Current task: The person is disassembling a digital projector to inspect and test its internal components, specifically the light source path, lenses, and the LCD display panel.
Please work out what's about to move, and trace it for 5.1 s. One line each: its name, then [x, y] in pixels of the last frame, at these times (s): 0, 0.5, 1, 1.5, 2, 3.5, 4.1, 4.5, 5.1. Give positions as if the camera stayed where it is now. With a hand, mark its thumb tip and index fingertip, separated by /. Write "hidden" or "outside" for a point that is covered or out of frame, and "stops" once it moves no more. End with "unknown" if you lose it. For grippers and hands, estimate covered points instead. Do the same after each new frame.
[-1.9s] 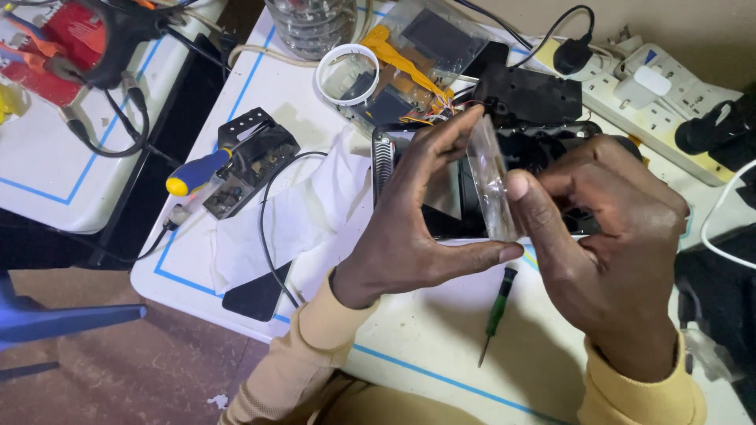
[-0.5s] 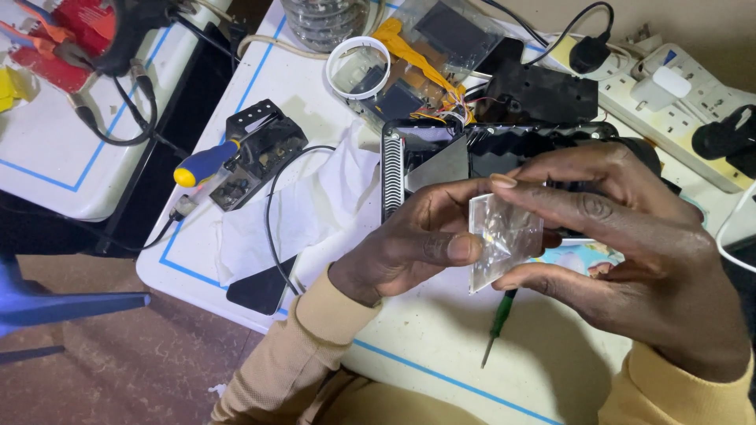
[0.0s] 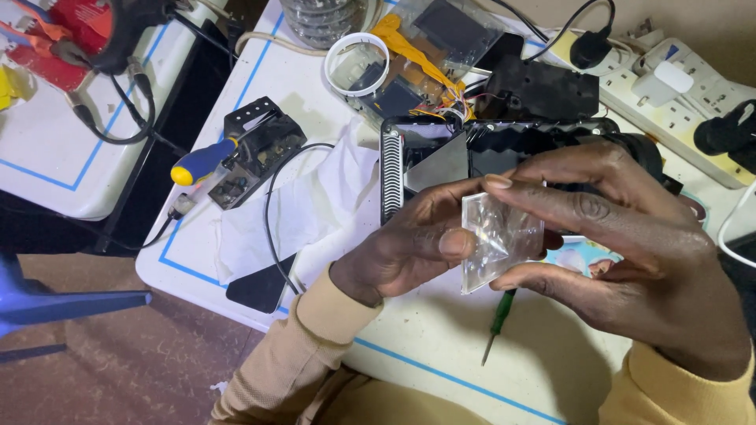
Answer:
clear rectangular Fresnel lens: [497, 240] [499, 234] [502, 224] [499, 138] [509, 150] [512, 157] [512, 158] [515, 155] [513, 161]
clear rectangular Fresnel lens: [506, 241] [506, 236] [510, 225] [578, 306] [529, 306] [538, 304] stops
left hand: [462, 244]/[525, 185] [471, 240]/[535, 181] [476, 233]/[525, 165] [513, 197]/[486, 66] [514, 212]/[508, 84] [513, 218]/[518, 90] [516, 220]/[518, 94] [519, 217]/[521, 90] [522, 222]/[518, 96]
right hand: [497, 286]/[502, 183] [496, 274]/[504, 177] [505, 266]/[524, 161] [581, 353]/[576, 252] [530, 349]/[513, 271] [545, 345]/[522, 268] stops

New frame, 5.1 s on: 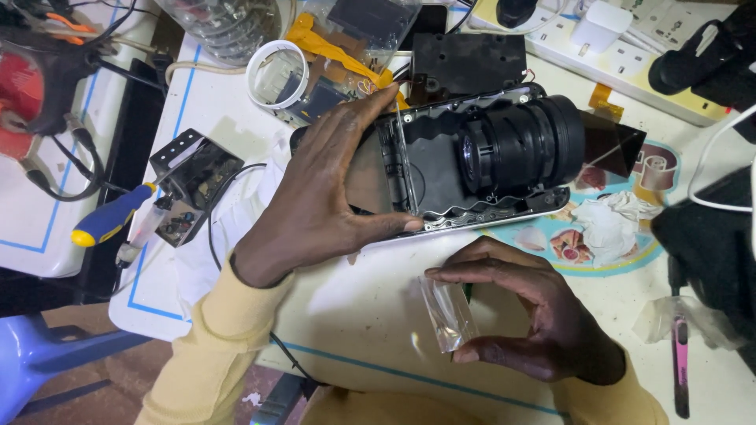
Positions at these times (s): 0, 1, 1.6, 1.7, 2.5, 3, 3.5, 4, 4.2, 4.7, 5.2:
clear rectangular Fresnel lens: [402, 163] [401, 168] [404, 170] [405, 170] [408, 171] [408, 177] [410, 173] [411, 162] [411, 163] [424, 168] [425, 170]
clear rectangular Fresnel lens: [446, 312] [445, 313] [445, 315] [446, 316] [449, 323] [447, 330] [451, 330] [455, 321] [453, 319] [460, 323] [471, 315]
left hand: [424, 226]/[392, 92] [423, 225]/[406, 120] [426, 227]/[408, 125] [427, 228]/[409, 128] [429, 224]/[412, 131] [429, 225]/[411, 138] [427, 227]/[414, 124] [424, 211]/[415, 114] [426, 210]/[416, 110] [409, 159]/[405, 139] [420, 150]/[417, 157]
right hand: [454, 356]/[430, 278] [452, 360]/[428, 279] [453, 360]/[429, 282] [453, 360]/[429, 282] [461, 366]/[432, 285] [460, 372]/[427, 290] [461, 375]/[430, 293] [463, 359]/[434, 284] [463, 359]/[432, 284] [464, 356]/[437, 284] [472, 349]/[448, 279]

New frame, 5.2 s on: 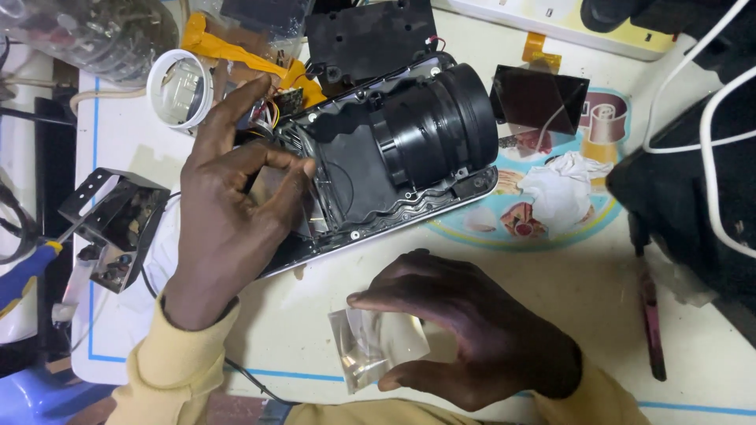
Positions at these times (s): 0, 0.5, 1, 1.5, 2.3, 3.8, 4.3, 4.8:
clear rectangular Fresnel lens: [318, 183] [318, 187] [281, 218] [318, 225] [329, 222] [105, 175] outside hidden
clear rectangular Fresnel lens: [378, 345] [376, 346] [361, 337] [347, 332] [356, 297] [330, 320] [310, 335] [328, 332]
left hand: [307, 162]/[309, 169] [308, 162]/[305, 170] [255, 195]/[293, 177] [319, 189]/[286, 197] [322, 192]/[292, 197] [112, 227]/[117, 194] [50, 149]/[44, 131] outside
right hand: [380, 385]/[352, 306] [378, 389]/[348, 307] [362, 384]/[335, 310] [349, 372]/[324, 310] [353, 341]/[344, 233] [336, 347]/[311, 302] [319, 356]/[306, 318] unknown

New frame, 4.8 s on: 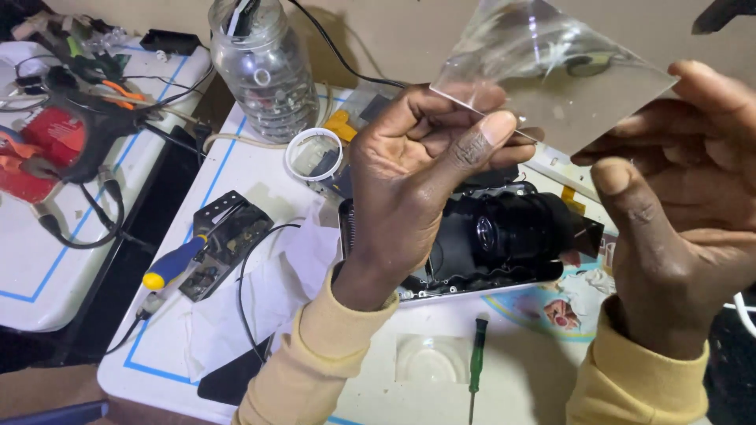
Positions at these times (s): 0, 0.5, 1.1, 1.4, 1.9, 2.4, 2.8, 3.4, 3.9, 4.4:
clear rectangular Fresnel lens: [549, 73] [569, 91] [558, 117] [521, 121] [542, 148] [605, 134] [604, 90] [556, 119] [569, 150] [576, 136]
left hand: [503, 129]/[475, 131] [497, 129]/[485, 74] [563, 202]/[531, 82] [466, 148]/[558, 119] [412, 134]/[608, 174] [436, 116]/[583, 159] [516, 146]/[516, 69] [482, 150]/[496, 60] [506, 170]/[496, 134] [530, 199]/[516, 203]
right hand: [605, 154]/[689, 67] [636, 121]/[685, 68] [590, 169]/[625, 118] [614, 175]/[670, 106] [557, 228]/[685, 94] [613, 210]/[648, 129] [610, 137]/[705, 65] [573, 167]/[660, 79] [597, 184]/[652, 71] [630, 128]/[658, 74]

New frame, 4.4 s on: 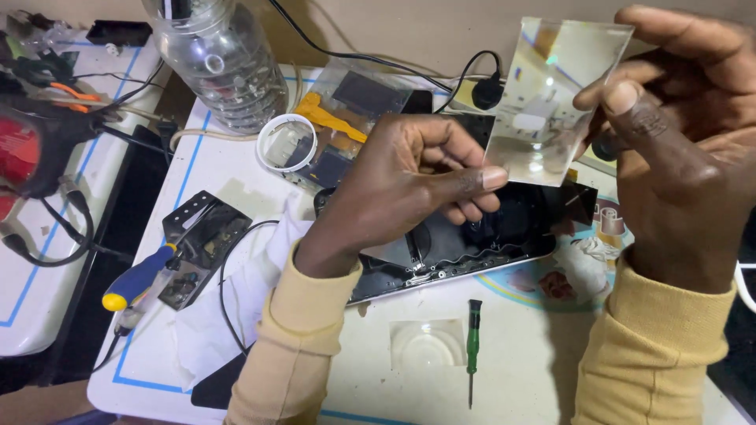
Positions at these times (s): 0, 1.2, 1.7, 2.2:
clear rectangular Fresnel lens: [553, 100] [528, 129] [514, 127] [510, 126]
left hand: [505, 177]/[491, 182] [471, 129]/[474, 123] [460, 120]/[458, 91] [455, 121]/[450, 99]
right hand: [613, 86]/[644, 18] [585, 121]/[593, 85] [577, 126]/[583, 85] [552, 122]/[579, 131]

